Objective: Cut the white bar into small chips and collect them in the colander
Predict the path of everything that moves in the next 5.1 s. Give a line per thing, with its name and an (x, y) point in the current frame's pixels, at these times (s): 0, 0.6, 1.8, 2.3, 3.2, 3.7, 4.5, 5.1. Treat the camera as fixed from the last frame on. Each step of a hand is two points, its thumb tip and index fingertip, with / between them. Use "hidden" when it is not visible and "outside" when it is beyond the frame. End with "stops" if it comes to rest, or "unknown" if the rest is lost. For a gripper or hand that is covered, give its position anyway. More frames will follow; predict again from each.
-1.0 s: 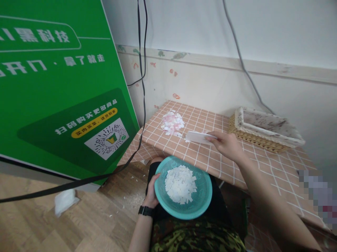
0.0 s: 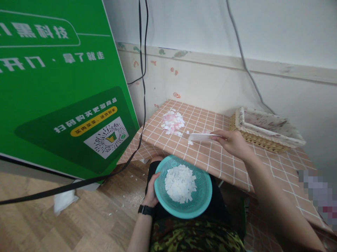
white plastic scraper: (203, 138) (202, 136) (198, 130) (211, 136) (208, 155) (200, 159) (184, 145) (193, 143)
right hand: (214, 137)/(210, 136) (213, 136)/(209, 135) (208, 129)/(204, 128) (222, 135)/(218, 134) (221, 164)/(215, 157) (216, 171)/(207, 162) (196, 157)/(188, 149) (202, 150)/(199, 146)

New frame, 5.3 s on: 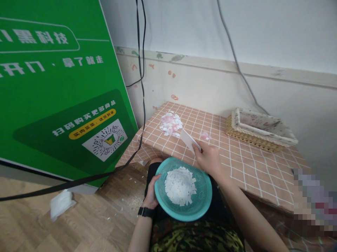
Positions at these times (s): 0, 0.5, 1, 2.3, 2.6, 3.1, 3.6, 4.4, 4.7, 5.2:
teal plastic colander: (183, 189) (183, 188) (182, 189) (185, 189) (188, 192) (189, 193) (189, 192) (190, 192) (189, 192) (187, 189)
white plastic scraper: (189, 141) (195, 138) (212, 139) (192, 131) (190, 133) (188, 132) (184, 132) (189, 134) (195, 134) (196, 136)
right hand: (196, 145)/(192, 143) (201, 140)/(199, 141) (218, 139)/(216, 138) (200, 129)/(197, 129) (199, 131)/(196, 131) (196, 130)/(193, 130) (195, 132)/(190, 131) (198, 132)/(195, 133) (204, 131)/(202, 132) (203, 133)/(203, 134)

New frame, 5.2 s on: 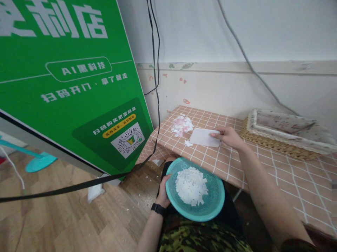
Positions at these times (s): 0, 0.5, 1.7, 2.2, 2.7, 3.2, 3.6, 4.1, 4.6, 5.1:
teal plastic colander: (195, 189) (188, 185) (187, 184) (187, 184) (187, 184) (189, 185) (193, 190) stops
white plastic scraper: (205, 137) (200, 138) (203, 136) (196, 151) (201, 143) (203, 125) (198, 124) (202, 121) stops
left hand: (171, 175)/(175, 177) (165, 171)/(168, 171) (163, 167)/(168, 166) (163, 168)/(167, 167) (162, 168)/(167, 166) (165, 171)/(168, 172) (170, 175)/(174, 176) stops
right hand: (212, 134)/(212, 136) (207, 135)/(206, 136) (209, 134)/(208, 134) (203, 146)/(199, 145) (207, 137)/(205, 137) (209, 123)/(209, 120) (203, 121)/(201, 119) (207, 118)/(206, 116) stops

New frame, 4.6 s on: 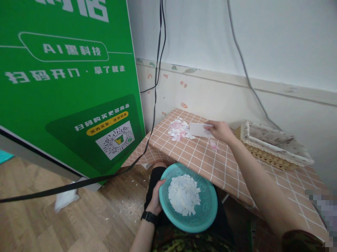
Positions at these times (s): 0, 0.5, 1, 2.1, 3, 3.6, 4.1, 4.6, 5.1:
teal plastic colander: (189, 198) (188, 197) (188, 197) (188, 196) (187, 199) (181, 193) stops
white plastic scraper: (201, 130) (200, 129) (203, 131) (206, 146) (206, 149) (198, 147) (203, 147) (200, 149) (204, 152)
left hand: (165, 181)/(170, 183) (165, 180)/(169, 183) (165, 180)/(169, 183) (165, 181)/(168, 182) (165, 181)/(168, 183) (158, 175)/(161, 175) stops
right hand: (207, 127)/(204, 125) (207, 127)/(205, 125) (210, 129)/(208, 127) (213, 145)/(212, 142) (215, 148)/(213, 144) (207, 145)/(205, 142) (211, 146)/(209, 142) (208, 147)/(206, 144) (212, 150)/(209, 147)

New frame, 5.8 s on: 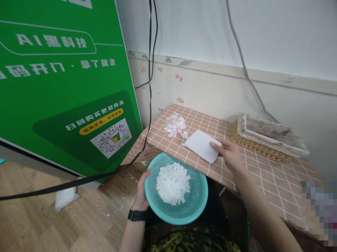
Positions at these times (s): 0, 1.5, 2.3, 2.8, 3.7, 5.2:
teal plastic colander: (176, 189) (175, 188) (178, 190) (179, 191) (178, 191) (185, 196)
white plastic scraper: (203, 146) (198, 144) (199, 135) (201, 133) (202, 136) (204, 138)
left hand: (154, 172)/(158, 171) (153, 171)/(157, 171) (155, 173)/(159, 173) (157, 173)/(160, 174) (155, 173)/(160, 174) (163, 176)/(167, 178)
right hand: (212, 144)/(210, 141) (205, 140)/(204, 139) (207, 132)/(206, 132) (208, 131)/(206, 129) (211, 132)/(209, 131) (212, 136)/(209, 135)

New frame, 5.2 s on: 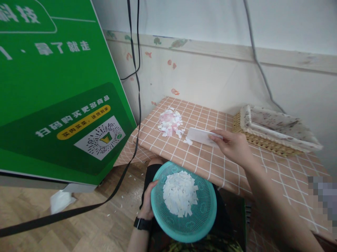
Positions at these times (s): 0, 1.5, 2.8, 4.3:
white plastic scraper: (203, 137) (203, 136) (207, 144) (201, 147)
left hand: (159, 181)/(164, 183) (157, 182)/(162, 183) (158, 182)/(162, 183) (150, 179)/(154, 178)
right hand: (214, 136)/(209, 133) (213, 137)/(209, 133) (218, 146)/(213, 142) (213, 150)/(208, 145)

